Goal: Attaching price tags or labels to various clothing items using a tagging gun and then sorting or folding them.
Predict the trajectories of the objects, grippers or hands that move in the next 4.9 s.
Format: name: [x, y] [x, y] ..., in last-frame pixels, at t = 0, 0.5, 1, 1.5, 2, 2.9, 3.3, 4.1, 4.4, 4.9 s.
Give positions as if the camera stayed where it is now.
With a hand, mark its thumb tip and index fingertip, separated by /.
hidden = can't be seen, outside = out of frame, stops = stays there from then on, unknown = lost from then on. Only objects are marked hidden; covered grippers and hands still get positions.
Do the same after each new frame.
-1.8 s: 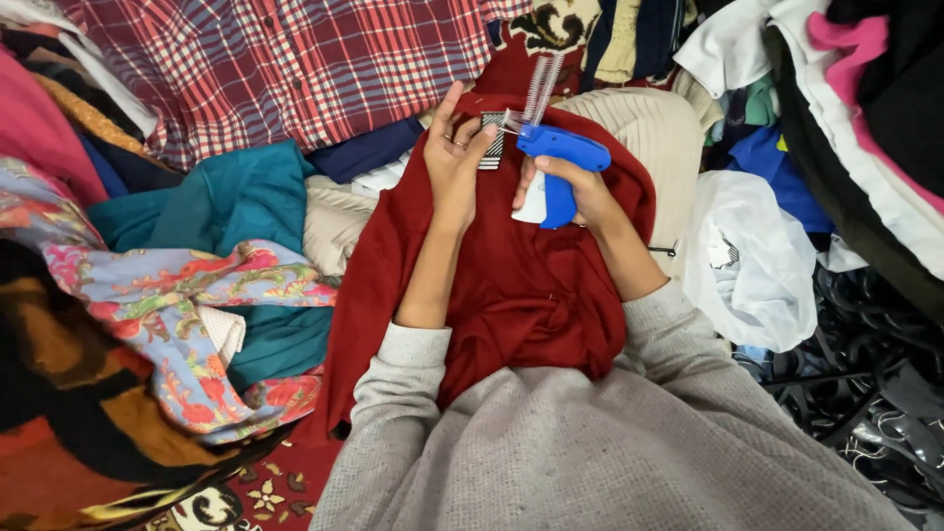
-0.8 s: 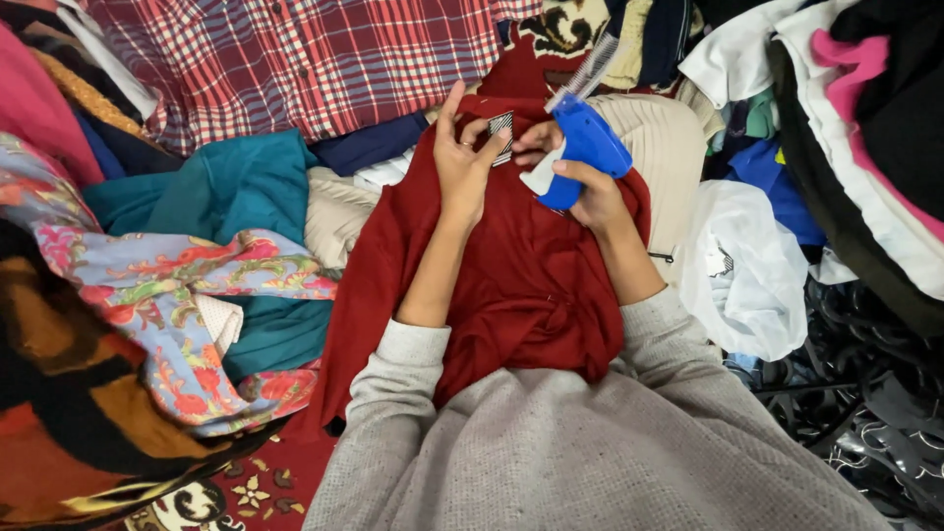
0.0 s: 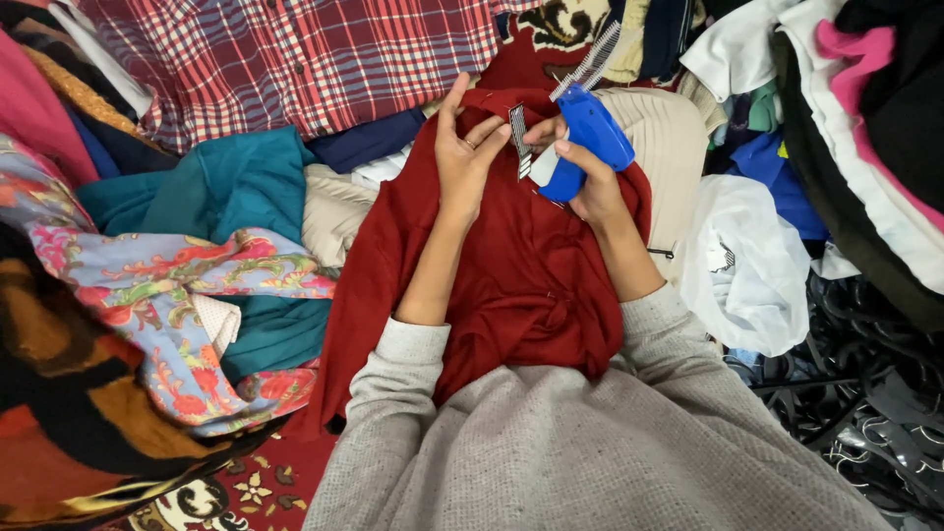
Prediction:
blue tagging gun: [587, 136] [585, 144] [662, 162] [900, 254] [766, 289] [752, 286] stops
dark red cardigan: [513, 274] [514, 275] [523, 266] [523, 265] [523, 257] [515, 258] [517, 261] [516, 263] [520, 262] [508, 264]
black and white striped price tag: [521, 142] [514, 155] [493, 151] stops
left hand: [504, 132]/[463, 81] [495, 122]/[459, 79] [492, 130]/[449, 89] [482, 125]/[449, 94] [474, 131]/[445, 100] [487, 131]/[470, 107] [497, 139]/[496, 116] [499, 146]/[504, 124] [508, 140]/[509, 116] [499, 119]/[496, 109]
right hand: [558, 147]/[557, 135] [559, 147]/[553, 145] [607, 167]/[616, 152] [832, 263]/[893, 258] [749, 307]/[784, 309] [578, 157]/[596, 153] [628, 78]/[630, 66] [629, 60]/[628, 52] [578, 77]/[572, 67] [518, 111]/[512, 102]

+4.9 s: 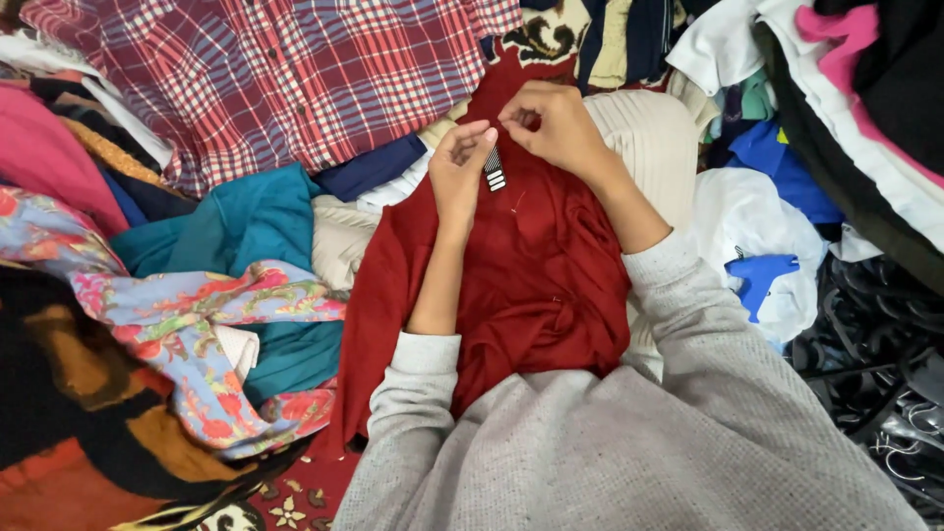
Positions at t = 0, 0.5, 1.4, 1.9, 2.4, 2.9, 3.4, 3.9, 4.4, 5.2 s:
dark red cardigan: [516, 273] [517, 269] [516, 270] [518, 267] [515, 263] [502, 271] [470, 288] [546, 234] [544, 120] [511, 143]
left hand: [493, 135]/[490, 126] [488, 132]/[492, 133] [483, 138]/[488, 132] [447, 127]/[441, 112] [449, 138]/[447, 121] [457, 145]/[448, 128] [378, 314]/[329, 291] [450, 240]/[441, 203] unknown
right hand: [510, 125]/[503, 118] [503, 133]/[496, 124] [495, 129]/[497, 122] [521, 172]/[521, 172] outside [529, 165]/[555, 117] [538, 222]/[585, 180] [686, 118]/[715, 110] [724, 54]/[787, 9] [591, 160]/[621, 154]

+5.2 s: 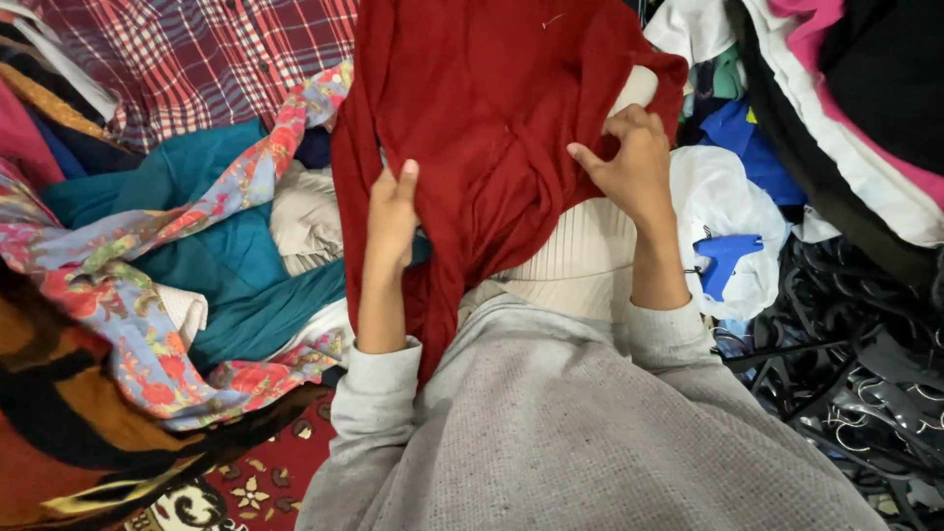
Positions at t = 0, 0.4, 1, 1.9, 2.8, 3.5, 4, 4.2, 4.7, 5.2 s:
dark red cardigan: [494, 125] [505, 153] [519, 164] [515, 183] [501, 165] [503, 156] [402, 159] [396, 171] outside outside
left hand: [409, 167]/[413, 162] [418, 200]/[384, 165] [441, 219]/[418, 202] [454, 276]/[421, 248] [429, 176]/[442, 173] [407, 157]/[422, 150] [162, 168]/[154, 104] [142, 168]/[173, 146] outside outside
right hand: [573, 147]/[603, 143] [673, 129]/[671, 124] [606, 220]/[619, 217] [619, 223]/[640, 236] [557, 182]/[557, 156] [562, 134]/[572, 109] outside outside outside outside

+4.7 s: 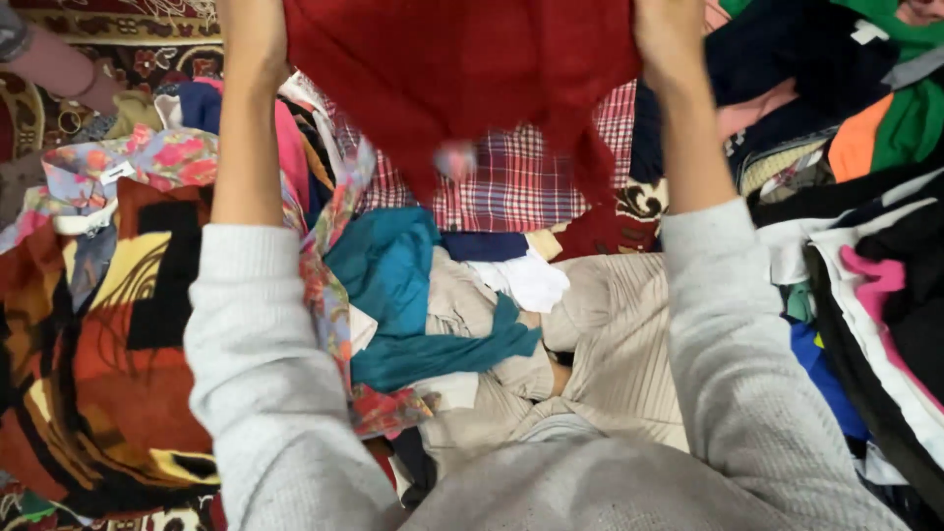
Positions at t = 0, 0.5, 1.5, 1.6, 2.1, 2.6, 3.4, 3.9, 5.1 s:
dark red cardigan: [465, 66] [455, 67] [446, 119] [450, 122] [493, 204] stops
black, orange and yellow patterned cardigan: [111, 339] [111, 339] [111, 339] [111, 339] [111, 339] [133, 399] [371, 340] [495, 346] [570, 368]
left hand: [315, 15]/outside [393, 124]/[346, 116] [391, 184]/[367, 166] [395, 180]/[379, 171] [282, 283]/[236, 257] [246, 409]/[223, 402] [362, 352]/[351, 337] [389, 342]/[373, 337] [580, 327]/[537, 270]
right hand: outside [535, 133]/[553, 128] [529, 192]/[528, 164] [508, 191]/[503, 162] [363, 255]/[349, 244] [290, 317]/[280, 310] [514, 285]/[514, 227] [719, 298]/[716, 254] [598, 315]/[601, 304]

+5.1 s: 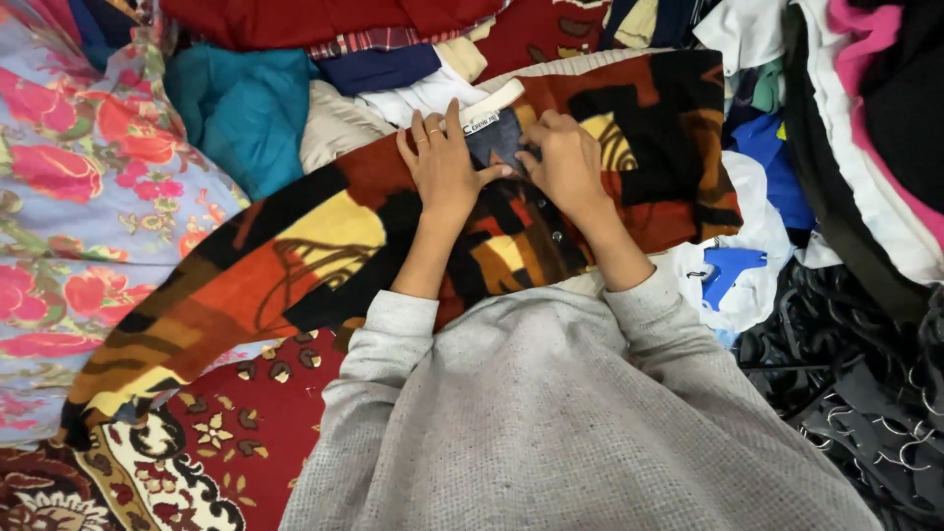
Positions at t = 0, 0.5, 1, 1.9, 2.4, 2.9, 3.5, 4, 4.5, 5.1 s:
left hand: [512, 170]/[451, 101] [480, 130]/[476, 130] [478, 137]/[472, 135] [479, 125]/[477, 130] [469, 117]/[468, 119] [475, 145]/[471, 116] [478, 132]/[476, 131] [482, 130]/[483, 129] [483, 129]/[484, 128] [498, 129]/[504, 107]
right hand: [528, 157]/[531, 142] [524, 160]/[527, 145] [526, 157]/[529, 150] [499, 129]/[497, 121] [500, 136]/[497, 126] [504, 131]/[502, 120] [496, 138]/[495, 127] [495, 137]/[495, 128] [499, 141]/[501, 137] [505, 128]/[507, 128]

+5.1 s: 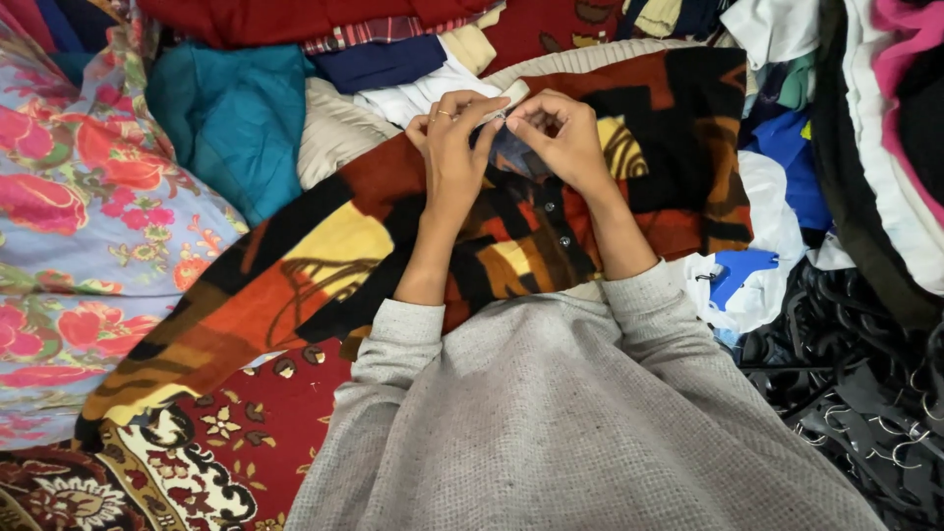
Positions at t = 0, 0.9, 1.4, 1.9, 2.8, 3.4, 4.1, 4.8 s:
left hand: [503, 124]/[509, 101] [505, 129]/[503, 126] [502, 128]/[505, 123] [494, 125]/[497, 118] [497, 133]/[494, 133] [485, 118]/[484, 114] [485, 122]/[485, 120] [481, 101]/[475, 88]
right hand: [509, 123]/[512, 122] [513, 118]/[513, 107] [512, 124]/[511, 109] [510, 132]/[501, 110] [509, 136]/[502, 123] [533, 151]/[531, 141] unknown

